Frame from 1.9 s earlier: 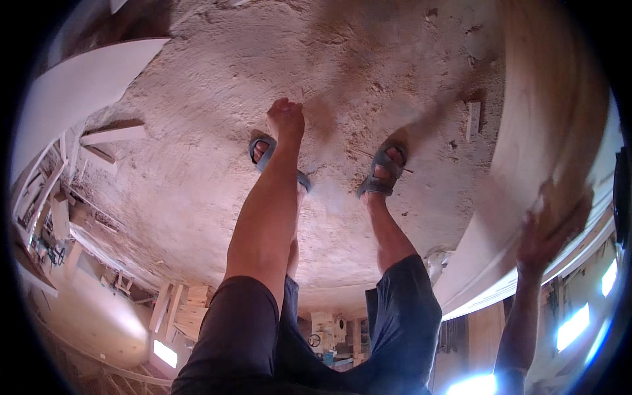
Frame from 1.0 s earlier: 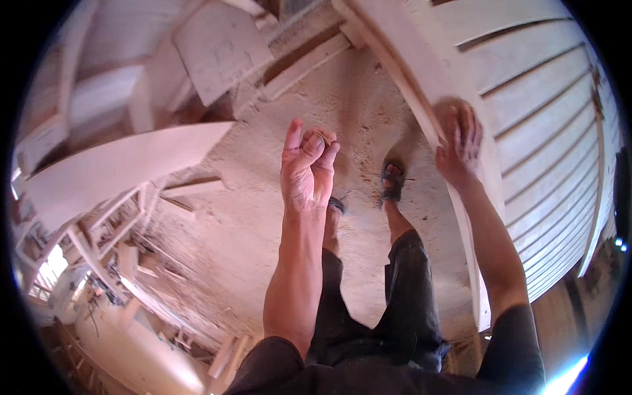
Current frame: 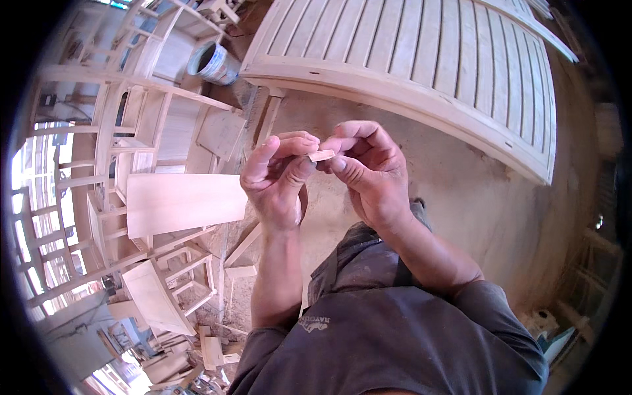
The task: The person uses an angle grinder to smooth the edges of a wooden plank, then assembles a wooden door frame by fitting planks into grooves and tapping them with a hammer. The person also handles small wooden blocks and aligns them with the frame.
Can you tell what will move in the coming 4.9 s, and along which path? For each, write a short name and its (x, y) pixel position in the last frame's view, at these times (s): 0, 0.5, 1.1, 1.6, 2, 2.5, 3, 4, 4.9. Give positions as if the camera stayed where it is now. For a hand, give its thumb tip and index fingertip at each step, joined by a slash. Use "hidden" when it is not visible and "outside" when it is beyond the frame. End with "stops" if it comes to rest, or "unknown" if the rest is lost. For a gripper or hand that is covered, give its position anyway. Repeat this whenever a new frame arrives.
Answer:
small thin wooden shim: (321, 155) (506, 293) (565, 289) (589, 241) (597, 212) (606, 154) hidden (568, 64) (574, 62)
curved wooden plank with tenon end: (523, 23) (523, 23) (523, 23) (523, 23) (523, 23) (523, 23) (523, 23) (565, 56) (574, 54)
left hand: (310, 170)/(266, 135) (490, 301)/(508, 278) (560, 289)/(579, 273) (587, 243)/(592, 236) (598, 211)/(598, 205) (605, 153)/(603, 146) unknown
right hand: (335, 157)/(340, 131) (508, 302)/(532, 261) (562, 293)/(566, 283) (587, 244)/(587, 241) (597, 215)/(597, 213) (607, 156)/(607, 156) unknown

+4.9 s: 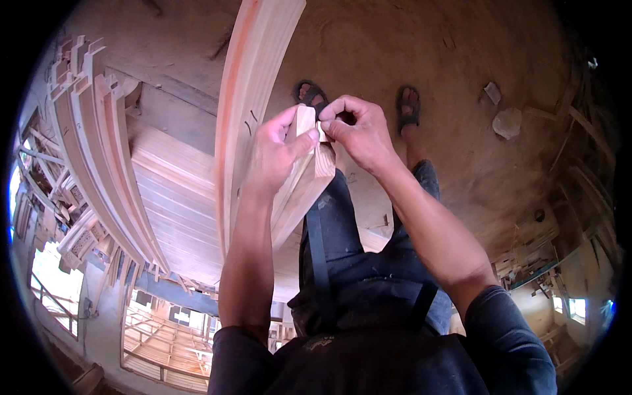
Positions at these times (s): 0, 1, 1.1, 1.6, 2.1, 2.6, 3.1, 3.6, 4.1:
small thin wooden shim: (322, 131) (362, 354) (364, 359) (357, 361) (361, 362) (344, 368) (340, 371) (350, 371) (337, 361)
curved wooden plank with tenon end: (296, 196) (254, 242) (249, 244) (237, 250) (239, 248) (259, 252) (258, 256) (274, 260) (282, 259)
left hand: (315, 131)/(315, 112) (342, 371)/(337, 347) (345, 379)/(356, 373) (346, 382)/(351, 381) (350, 369)/(364, 347) (337, 374)/(299, 340) (327, 373)/(293, 335) (328, 370)/(295, 341) (330, 367)/(300, 331)
right hand: (327, 127)/(323, 122) (356, 362)/(358, 350) (357, 367)/(360, 355) (351, 370)/(353, 357) (356, 369)/(358, 358) (358, 368)/(343, 364) (349, 372)/(343, 361) (360, 373)/(347, 365) (347, 359)/(346, 353)

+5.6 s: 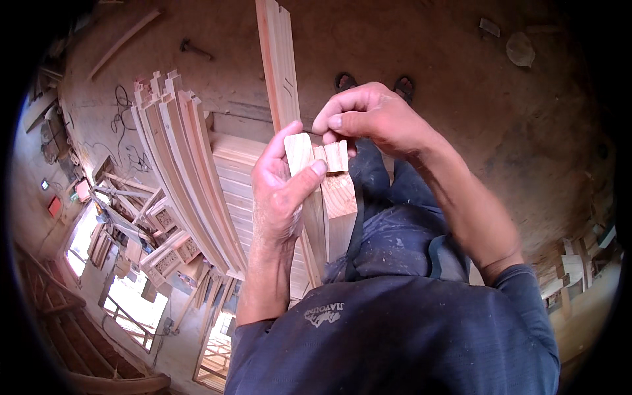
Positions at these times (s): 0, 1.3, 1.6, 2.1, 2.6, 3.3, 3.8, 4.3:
small thin wooden shim: (343, 154) (344, 151) (310, 143) (310, 150) (318, 157) (319, 163) (315, 163) (314, 159)
curved wooden plank with tenon end: (328, 229) (328, 228) (320, 237) (329, 222) (314, 232) (275, 244) (266, 242) (266, 241)
left hand: (322, 162)/(301, 125) (325, 160)/(300, 126) (306, 164)/(271, 135) (315, 164)/(266, 130) (340, 218)/(313, 144) (353, 192)/(287, 158) (341, 191)/(279, 155) (343, 191)/(279, 153)
right hand: (327, 125)/(320, 131) (344, 157)/(329, 139) (325, 188)/(304, 164) (325, 162)/(310, 164) (327, 163)/(299, 160) (315, 167)/(318, 158) (316, 172)/(308, 161) (318, 170)/(312, 159)

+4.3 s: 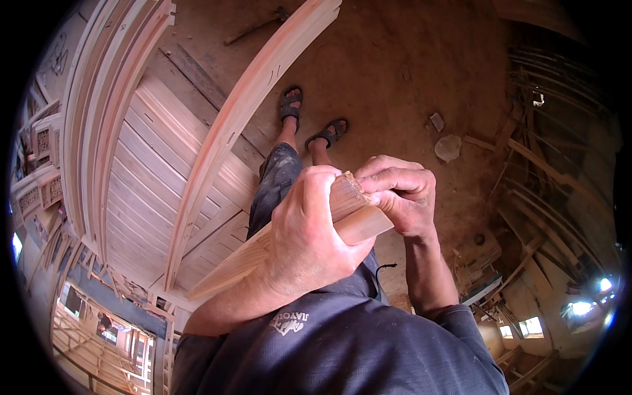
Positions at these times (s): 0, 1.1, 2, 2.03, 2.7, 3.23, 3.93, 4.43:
small thin wooden shim: (360, 189) (340, 168) hidden hidden (308, 166) (327, 173) (327, 177) (332, 180)
curved wooden plank with tenon end: (255, 253) (321, 203) (309, 235) (307, 236) (299, 242) (282, 264) (271, 273) (254, 280)
left hand: (368, 226)/(342, 167) (347, 224)/(335, 169) (309, 156)/(304, 146) (307, 155)/(301, 145) (316, 176)/(306, 165) (324, 182)/(327, 178) (314, 184)/(323, 131) (324, 198)/(328, 136)
right hand: (360, 200)/(356, 187) (363, 216)/(354, 176) (333, 205)/(330, 156) (332, 202)/(328, 155) (327, 174)/(286, 140) (325, 201)/(306, 138) (318, 196)/(291, 155) (329, 199)/(300, 180)

